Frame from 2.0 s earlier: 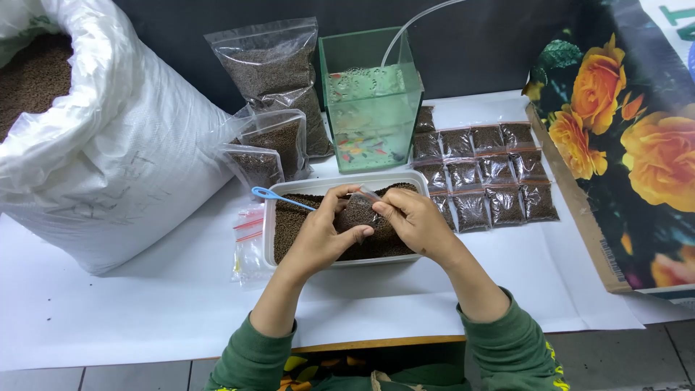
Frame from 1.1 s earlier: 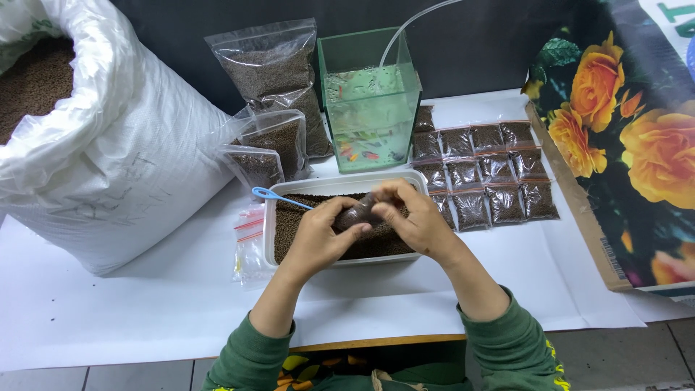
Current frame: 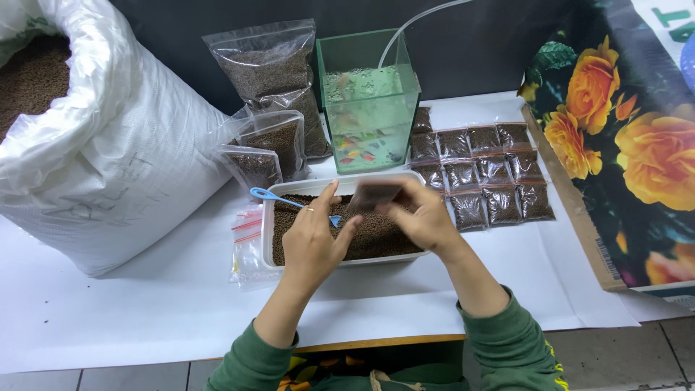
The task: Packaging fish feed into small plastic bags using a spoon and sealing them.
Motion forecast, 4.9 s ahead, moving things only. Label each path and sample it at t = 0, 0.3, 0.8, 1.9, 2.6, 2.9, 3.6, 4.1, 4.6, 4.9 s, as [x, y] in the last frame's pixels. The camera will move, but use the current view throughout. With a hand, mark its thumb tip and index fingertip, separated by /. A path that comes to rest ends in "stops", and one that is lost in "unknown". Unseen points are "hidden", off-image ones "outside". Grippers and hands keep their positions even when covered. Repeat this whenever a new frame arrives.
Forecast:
small filled zip bag of fish feed: [375, 195] [452, 115] [447, 115] stops
small clear zip bag: hidden hidden hidden hidden hidden [239, 264] [354, 217] [344, 207] [354, 209] [345, 206]
left hand: [361, 219]/[337, 185] [359, 218]/[348, 200] [360, 221]/[349, 209] [357, 222]/[347, 212] [259, 267]/[256, 259] [231, 259]/[232, 254] [345, 216]/[350, 213] [359, 217]/[346, 212] [348, 222]/[345, 224] [347, 213]/[342, 213]
right hand: [377, 205]/[377, 180] [452, 132]/[457, 128] [453, 114]/[463, 102] [387, 172]/[373, 159] [365, 205]/[357, 190] [365, 204]/[357, 192] [363, 202]/[358, 196] [362, 214]/[360, 216] [366, 212]/[370, 215] [362, 231]/[358, 223]

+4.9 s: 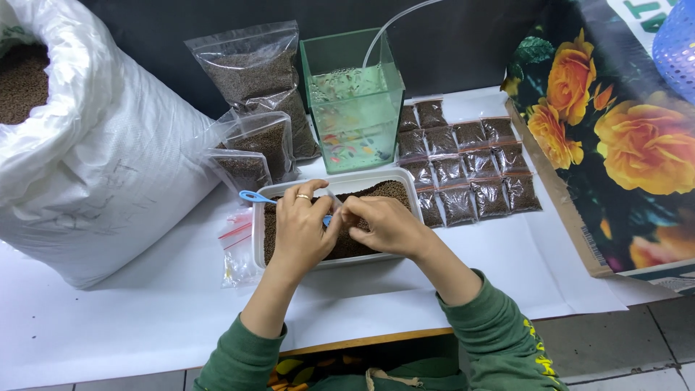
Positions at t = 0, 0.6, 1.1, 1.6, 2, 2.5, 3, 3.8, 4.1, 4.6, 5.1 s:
small clear zip bag: [333, 204] [344, 213] [337, 213] [338, 216] [350, 200] [351, 205] [351, 205] [350, 199] [352, 199] [356, 211] [355, 213]
blue plastic spoon: [274, 202] [274, 202] [274, 202] [274, 202] [274, 202] [288, 208] [312, 212] [322, 224] [321, 221] [273, 212] [311, 216]
left hand: [336, 211]/[331, 212] [335, 211]/[337, 209] [322, 206]/[333, 199] [333, 211]/[339, 195] [255, 193]/[246, 179] [260, 193]/[254, 187] [307, 204]/[306, 195] [321, 217]/[313, 214] [315, 213]/[307, 212] [257, 202]/[250, 206] [308, 204]/[301, 208]
right hand: [352, 228]/[347, 220] [355, 211]/[340, 197] [342, 228]/[331, 199] [347, 221]/[345, 219] [355, 191]/[353, 190] [355, 196]/[358, 190] [356, 195]/[358, 192] [360, 192]/[358, 188] [363, 190]/[360, 187] [360, 198]/[357, 197] [358, 204]/[352, 199]

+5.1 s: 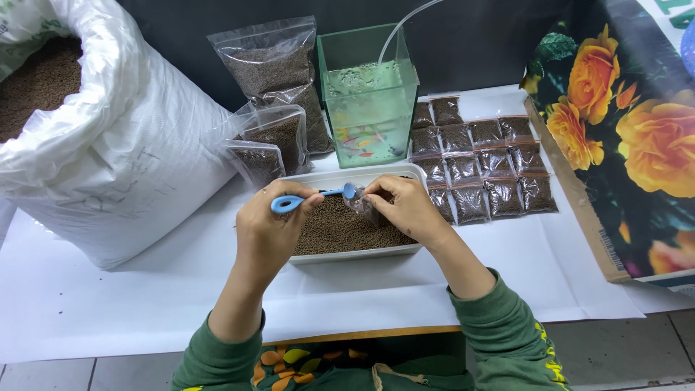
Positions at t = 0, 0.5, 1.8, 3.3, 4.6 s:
blue plastic spoon: [317, 195] [273, 216] [316, 210] [308, 202] [329, 212]
left hand: [318, 193]/[312, 196] [273, 211]/[260, 212] [317, 204]/[311, 207] [314, 202]/[304, 207] [327, 209]/[320, 207]

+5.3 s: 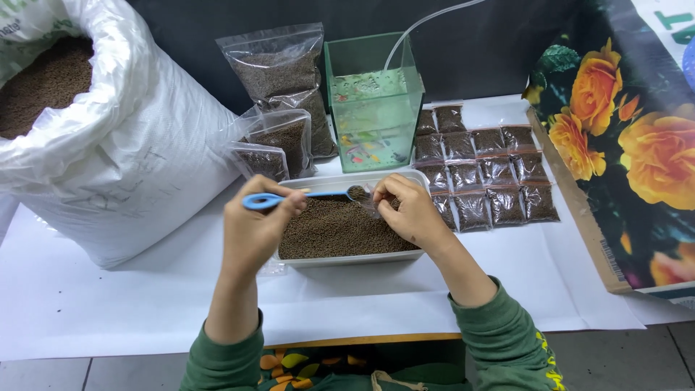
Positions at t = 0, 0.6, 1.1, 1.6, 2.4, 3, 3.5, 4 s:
blue plastic spoon: [307, 195] [300, 198] [328, 218] [335, 222] [317, 209] [315, 201] [296, 206] [323, 216]
left hand: [302, 196]/[293, 195] [292, 195]/[286, 198] [327, 218]/[322, 215] [334, 224]/[328, 217] [301, 202]/[294, 204] [308, 202]/[298, 205] [290, 203]/[285, 207] [322, 213]/[314, 213]

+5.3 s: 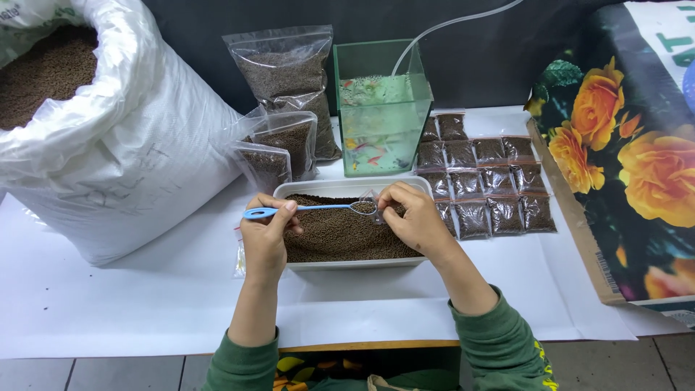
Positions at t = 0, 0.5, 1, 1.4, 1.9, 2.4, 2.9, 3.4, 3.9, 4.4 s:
blue plastic spoon: [311, 207] [314, 203] [316, 210] [344, 236] [340, 224] [320, 215] [320, 202] [300, 206] [347, 225] [342, 221]
left hand: [295, 202]/[288, 209] [294, 195]/[292, 202] [306, 201]/[304, 207] [341, 239]/[340, 232] [334, 228]/[329, 221] [306, 213]/[294, 216] [303, 198]/[297, 205] [291, 205]/[285, 206] [347, 225]/[344, 221] [331, 216]/[326, 215]
right hand: [387, 207]/[380, 209] [388, 206]/[381, 205] [392, 204]/[385, 203] [390, 204]/[384, 204] [390, 204]/[383, 204] [391, 203]/[384, 203] [393, 203]/[386, 204] stops

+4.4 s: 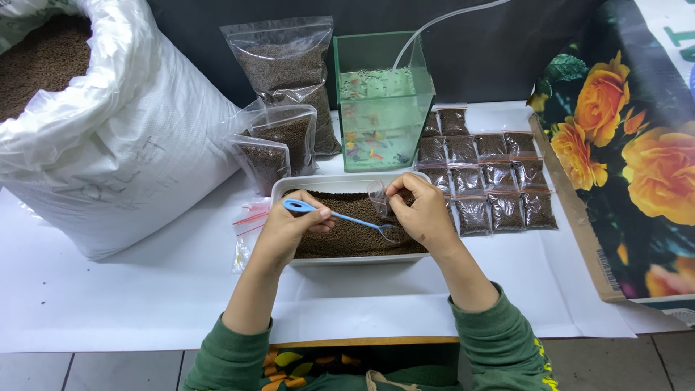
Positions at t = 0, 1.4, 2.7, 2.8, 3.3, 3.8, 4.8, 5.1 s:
blue plastic spoon: [341, 216] [306, 189] [335, 215] [335, 213] [324, 202] [312, 189] [305, 196] [337, 216]
left hand: [330, 212]/[325, 211] [291, 183]/[283, 187] [335, 215]/[330, 212] [333, 210]/[328, 209] [306, 196]/[301, 197] [292, 186]/[284, 190] [299, 188]/[293, 187] [338, 218]/[335, 215]

